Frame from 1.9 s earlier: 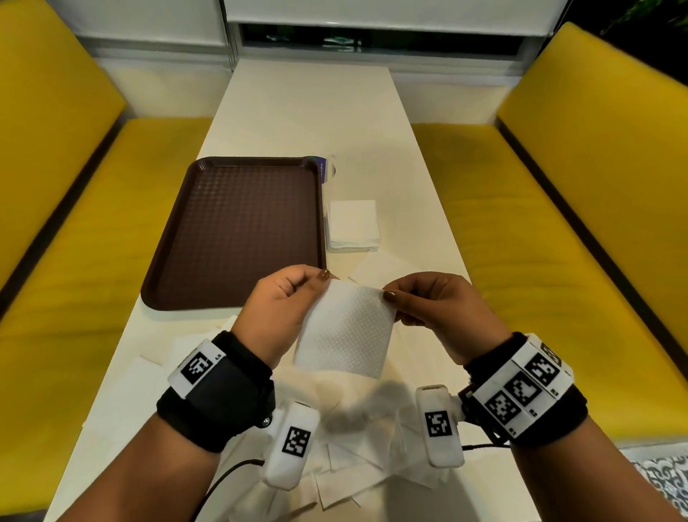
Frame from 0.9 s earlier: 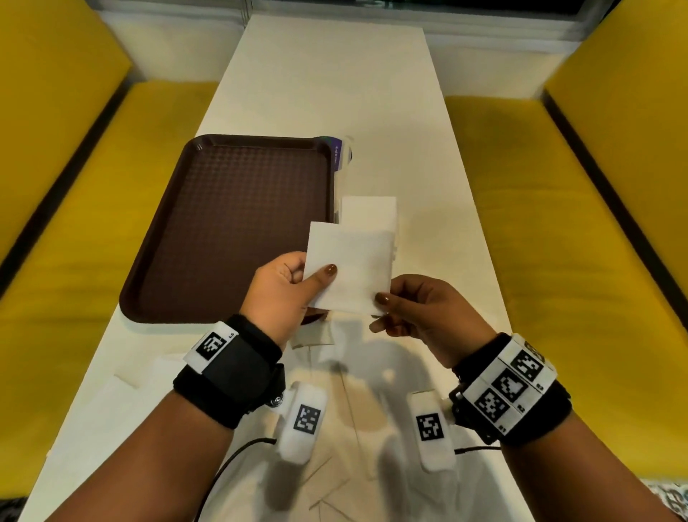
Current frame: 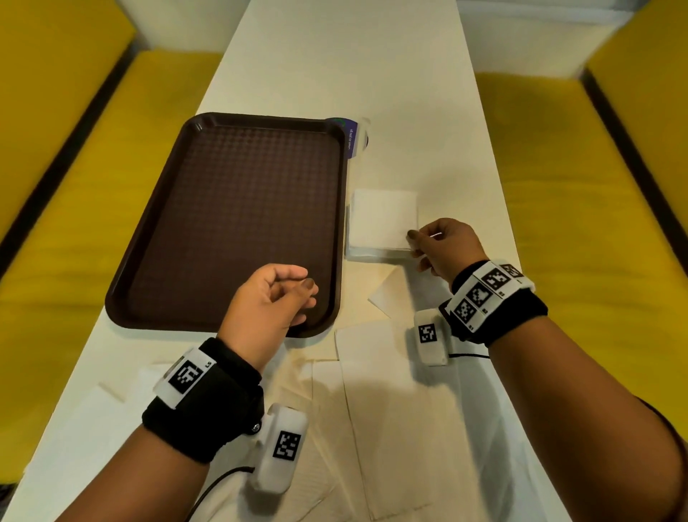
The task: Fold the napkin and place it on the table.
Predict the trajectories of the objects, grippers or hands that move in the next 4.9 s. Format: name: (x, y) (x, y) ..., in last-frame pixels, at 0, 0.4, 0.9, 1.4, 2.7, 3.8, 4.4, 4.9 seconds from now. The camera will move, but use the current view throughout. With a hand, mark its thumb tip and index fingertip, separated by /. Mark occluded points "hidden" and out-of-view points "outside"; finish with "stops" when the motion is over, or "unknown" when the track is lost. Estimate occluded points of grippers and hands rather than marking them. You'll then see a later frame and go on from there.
white paper napkin: (385, 414) (385, 414) (385, 414) (385, 414) (406, 425) (352, 417) (344, 443) (330, 435)
left hand: (307, 280)/(305, 272) (307, 280)/(309, 272) (304, 292)/(305, 281) (324, 326)/(324, 323) (357, 419)/(338, 399) (311, 401)/(320, 365) (288, 407)/(293, 392) (298, 415)/(323, 382)
right hand: (411, 232)/(418, 238) (362, 210)/(381, 174) (354, 232)/(370, 203) (380, 247)/(398, 222) (425, 426)/(437, 437) (383, 414)/(402, 362) (393, 399)/(384, 415) (376, 406)/(370, 400)

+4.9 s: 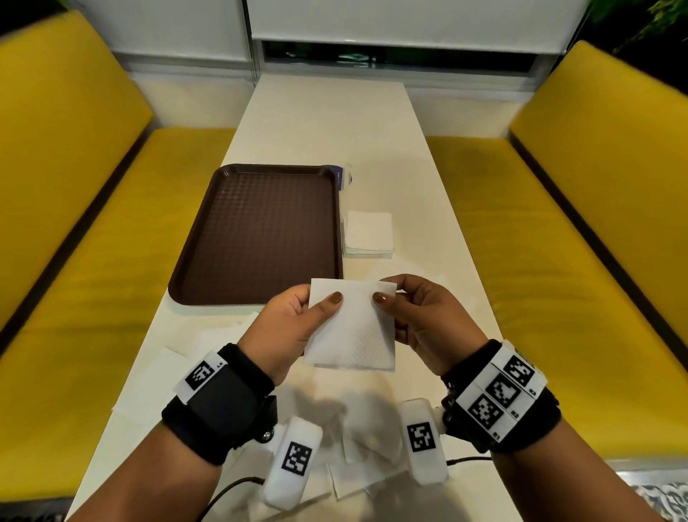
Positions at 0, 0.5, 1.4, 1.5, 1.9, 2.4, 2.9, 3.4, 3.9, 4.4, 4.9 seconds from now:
white paper napkin: (351, 324) (352, 324) (349, 328) (351, 324) (353, 322) (375, 294) (375, 248) (375, 214) (370, 227) stops
left hand: (335, 296)/(344, 291) (345, 315)/(340, 289) (328, 287)/(336, 288) (331, 285)/(339, 288) (342, 277)/(344, 281) (344, 252)/(355, 255) (354, 254)/(350, 243) (325, 243)/(320, 236) (324, 249)/(317, 242) (356, 293)/(354, 292) (381, 357)/(363, 338)
right hand: (378, 296)/(374, 291) (368, 289)/(367, 284) (357, 290)/(355, 295) (357, 290)/(356, 296) (379, 287)/(376, 291) (398, 276)/(391, 279) (399, 257)/(397, 260) (394, 227)/(398, 226) (387, 231)/(394, 235) (417, 275)/(425, 278) (418, 358)/(428, 369)

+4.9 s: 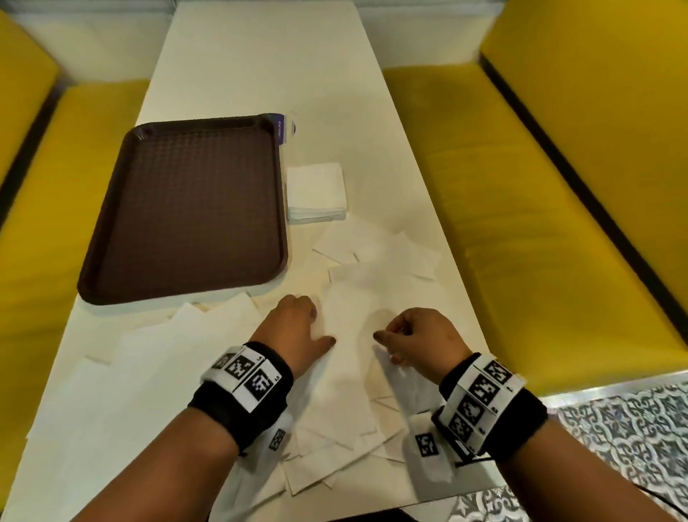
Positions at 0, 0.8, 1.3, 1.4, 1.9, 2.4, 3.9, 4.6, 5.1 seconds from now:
white paper napkin: (353, 350) (344, 312) (325, 313) (316, 314) (284, 330) (261, 302) (293, 331) (303, 344) (312, 314)
left hand: (335, 335)/(314, 315) (327, 291)/(311, 280) (295, 290)/(294, 266) (289, 286)/(289, 267) (266, 289)/(275, 278) (238, 266)/(248, 259) (270, 280)/(284, 277) (287, 280)/(292, 285) (274, 256)/(292, 263)
right hand: (375, 332)/(386, 341) (373, 312)/(382, 294) (352, 285)/(352, 269) (348, 279)/(344, 274) (324, 268)/(318, 281) (295, 319)/(303, 288) (302, 278)/(306, 278) (305, 282)/(303, 288) (352, 258)/(349, 263)

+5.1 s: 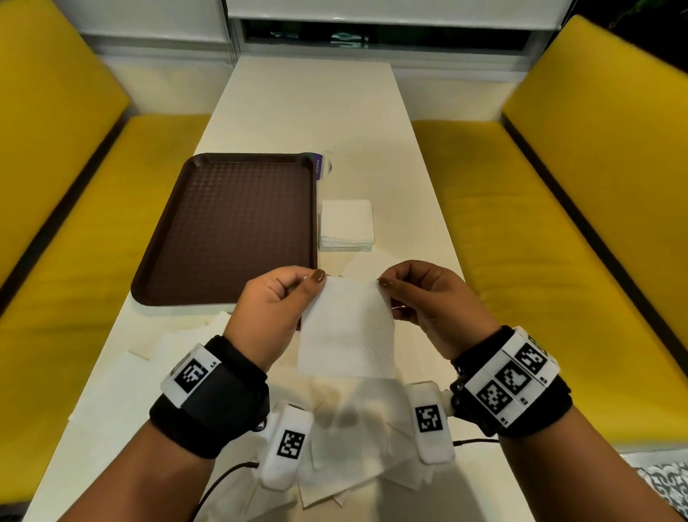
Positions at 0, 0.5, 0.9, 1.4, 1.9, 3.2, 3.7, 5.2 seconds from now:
white paper napkin: (347, 327) (354, 289) (358, 260) (352, 208) (346, 214) stops
white paper napkin: hidden hidden hidden hidden hidden (388, 350) (396, 348) (336, 326)
left hand: (317, 275)/(330, 282) (323, 246)/(337, 247) (336, 269)/(327, 249) (308, 234)/(299, 226) (304, 249)/(296, 241) (370, 357)/(364, 337) (367, 352)/(362, 336) (317, 293)/(316, 283)
right hand: (382, 284)/(380, 288) (379, 273)/(371, 273) (378, 256)/(376, 258) (373, 222)/(374, 221) (364, 224)/(371, 222) (396, 341)/(413, 345) (403, 331)/(408, 339) (367, 296)/(366, 296)

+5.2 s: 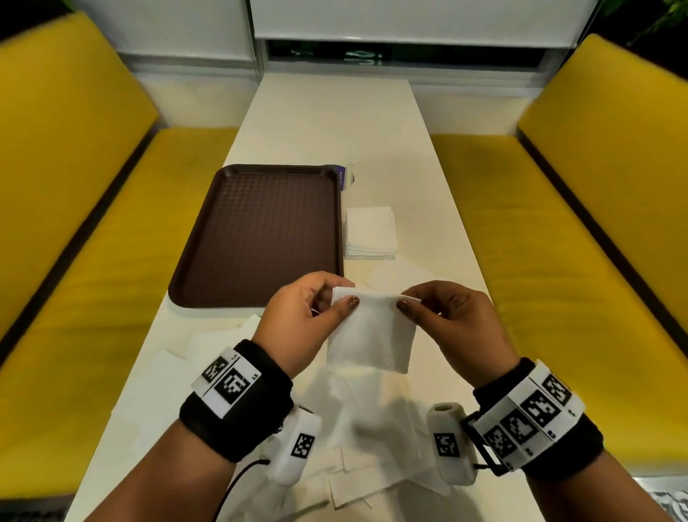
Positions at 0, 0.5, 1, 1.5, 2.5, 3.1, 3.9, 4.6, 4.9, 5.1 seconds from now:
white paper napkin: (372, 329) (366, 330) (358, 319) (359, 315) (361, 310) (369, 325) (371, 335) (382, 323) (389, 314) (393, 304)
left hand: (354, 297)/(353, 287) (349, 300)/(365, 307) (341, 304)/(353, 297) (335, 292)/(350, 289) (340, 290)/(346, 279) (353, 293)/(349, 276) (360, 295)/(360, 295) (354, 276)/(364, 271) (367, 275)/(372, 264) (383, 295)/(382, 283)
right hand: (401, 302)/(401, 301) (399, 288)/(396, 296) (405, 297)/(403, 303) (391, 316)/(394, 322) (387, 322)/(392, 316) (382, 291)/(392, 268) (381, 295)/(383, 280) (425, 289)/(418, 285) (431, 279)/(422, 277) (431, 269)/(425, 269)

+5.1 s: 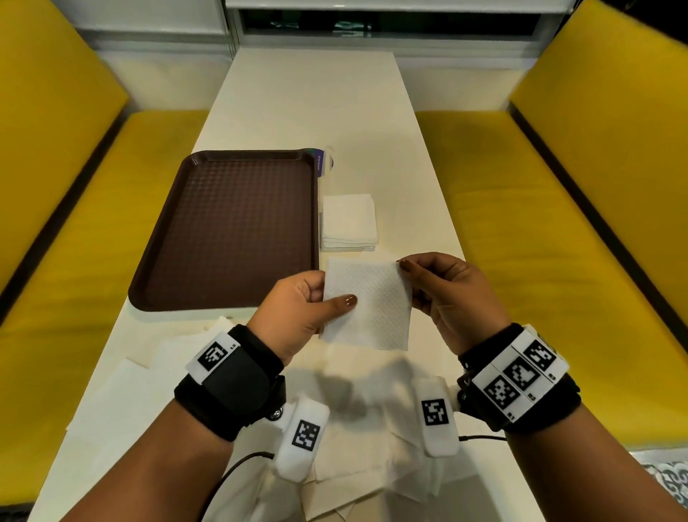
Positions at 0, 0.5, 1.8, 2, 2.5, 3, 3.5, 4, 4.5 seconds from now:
white paper napkin: (367, 303) (352, 249) (349, 217) stops
white paper napkin: hidden hidden hidden hidden (344, 386) (346, 386) (345, 391) (357, 348) (330, 343)
left hand: (352, 297)/(353, 282) (334, 247)/(331, 239) (331, 271)/(331, 269) (329, 301)/(328, 298) (304, 385)/(296, 366) (303, 388)/(297, 365) (305, 387)/(297, 364) (311, 343)/(299, 315) (300, 329)/(293, 296)
right hand: (405, 265)/(399, 266) (383, 259)/(384, 260) (392, 248)/(401, 248) (383, 310)/(394, 313) (355, 374)/(378, 372) (345, 369)/(368, 372) (354, 377)/(361, 377) (375, 322)/(370, 320) (350, 315)/(358, 284)

